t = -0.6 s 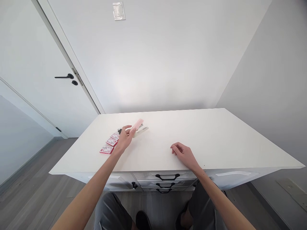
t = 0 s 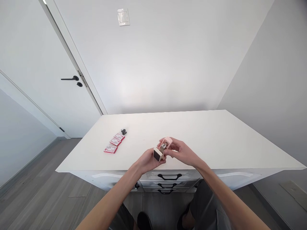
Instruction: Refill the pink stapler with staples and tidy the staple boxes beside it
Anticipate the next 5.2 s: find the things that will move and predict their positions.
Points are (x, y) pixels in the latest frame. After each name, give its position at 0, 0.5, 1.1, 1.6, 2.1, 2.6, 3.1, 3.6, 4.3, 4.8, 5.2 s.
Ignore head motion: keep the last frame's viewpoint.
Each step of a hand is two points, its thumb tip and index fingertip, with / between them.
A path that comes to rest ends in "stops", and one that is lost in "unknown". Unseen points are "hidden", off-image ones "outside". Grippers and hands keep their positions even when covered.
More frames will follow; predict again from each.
pink stapler: (162, 149) (163, 147) (162, 148) (164, 147) (172, 148) (174, 148) (175, 144) stops
red and white staple box: (111, 149) (111, 149) (111, 149) (111, 149) (111, 149) (111, 149) (111, 150) (112, 151) (148, 153) (149, 155) (153, 154)
left hand: (164, 150)/(164, 150) (158, 149)/(159, 146) (161, 150)/(160, 152) (163, 151)/(162, 151) (165, 154)/(163, 151) (162, 152)/(161, 147) (125, 149)/(121, 144) (117, 151)/(111, 146) (150, 159)/(147, 151) (149, 159)/(149, 151) (153, 159)/(151, 150)
right hand: (164, 152)/(160, 147) (165, 148)/(165, 146) (163, 149)/(163, 150) (163, 148)/(165, 147) (179, 145)/(177, 145) (185, 148)/(184, 144) (185, 146)/(184, 141) (196, 141)/(198, 137) (163, 157)/(160, 158) (159, 155)/(157, 154) (159, 153)/(160, 151)

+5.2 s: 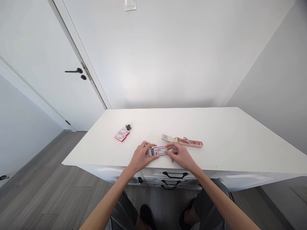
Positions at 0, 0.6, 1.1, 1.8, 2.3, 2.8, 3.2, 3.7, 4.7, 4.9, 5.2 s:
red and white staple box: (159, 151) (163, 147) (163, 150) (163, 154) (163, 156) (139, 147) (118, 147) stops
small silver staple strip: hidden (155, 152) (156, 153) (156, 153) (156, 153) (156, 153) (156, 153) (155, 153) (170, 147) stops
left hand: (159, 156)/(157, 146) (153, 151)/(155, 146) (157, 153)/(155, 150) (158, 158)/(155, 156) (161, 161)/(156, 158) (134, 145)/(134, 149) (114, 143)/(112, 141) (156, 155)/(156, 150) (170, 151)/(171, 145) (171, 149)/(171, 148) (168, 146)/(166, 146)
right hand: (166, 151)/(166, 148) (170, 147)/(169, 146) (169, 148)/(168, 145) (168, 153)/(166, 150) (166, 156)/(164, 152) (167, 153)/(165, 146) (167, 153)/(164, 150) (166, 153)/(164, 152) (172, 146)/(168, 144) (172, 147)/(169, 145) (170, 149)/(167, 149)

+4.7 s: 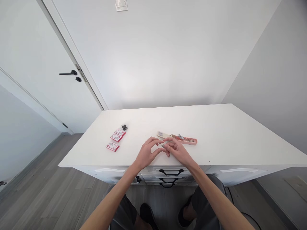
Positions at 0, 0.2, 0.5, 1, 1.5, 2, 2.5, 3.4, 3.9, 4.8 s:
pink stapler: (177, 139) (177, 139) (177, 139) (177, 139) (175, 139) (176, 139) (176, 138) (172, 137) (166, 137) (168, 139)
small silver staple strip: (163, 146) (164, 146) (162, 146) (161, 145) (177, 134) hidden hidden hidden hidden hidden
left hand: (164, 149)/(165, 143) (164, 147)/(165, 146) (162, 144)/(161, 145) (159, 145)/(160, 133) (158, 146)/(162, 139) (157, 146)/(161, 140) (157, 147)/(161, 140) (156, 147)/(162, 140) (156, 148)/(161, 141) (153, 147)/(156, 138)
right hand: (165, 144)/(163, 142) (165, 145)/(163, 144) (163, 148)/(161, 147) (163, 146)/(163, 146) (180, 136)/(178, 134) (182, 135)/(182, 136) (182, 138)/(182, 134) (172, 131)/(173, 128) (163, 134)/(162, 131) (171, 144)/(172, 136)

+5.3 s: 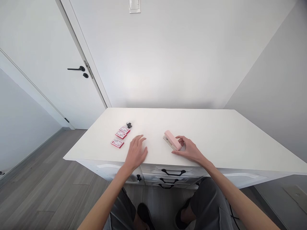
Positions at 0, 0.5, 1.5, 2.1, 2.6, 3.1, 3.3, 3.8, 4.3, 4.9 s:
red and white staple box: (118, 143) (118, 142) (167, 146) (169, 147) stops
red and white staple box: (121, 134) (121, 134) (121, 134) (121, 134) (126, 135) (167, 143) (169, 142) (171, 145) stops
red and white staple box: (125, 130) (125, 130) (125, 130) (125, 130) (125, 130) (125, 130) (125, 130) (127, 128) (130, 129) (167, 140)
left hand: (146, 147)/(147, 140) (123, 146)/(114, 138) (167, 152)/(163, 137) (153, 142)/(151, 133) (130, 137)/(122, 131) (166, 150)/(162, 132) (168, 150)/(165, 132) (137, 131)/(131, 124) (136, 133)/(126, 124) (166, 146)/(165, 130)
right hand: (174, 151)/(176, 139) (173, 153)/(175, 142) (171, 153)/(175, 144) (172, 150)/(177, 146) (181, 137)/(181, 144) stops

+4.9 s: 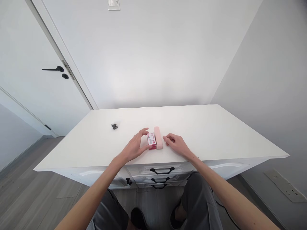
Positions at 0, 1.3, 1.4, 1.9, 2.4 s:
black binder clips: (115, 126) (147, 131) (149, 131) stops
left hand: (151, 146)/(149, 129) (138, 138)/(146, 129) (140, 139)/(149, 130) (140, 138)/(145, 124) (110, 137)/(111, 132)
right hand: (164, 137)/(167, 143) (164, 136)/(167, 143) (164, 136)/(167, 143) (164, 136)/(167, 143) (168, 132)/(167, 134)

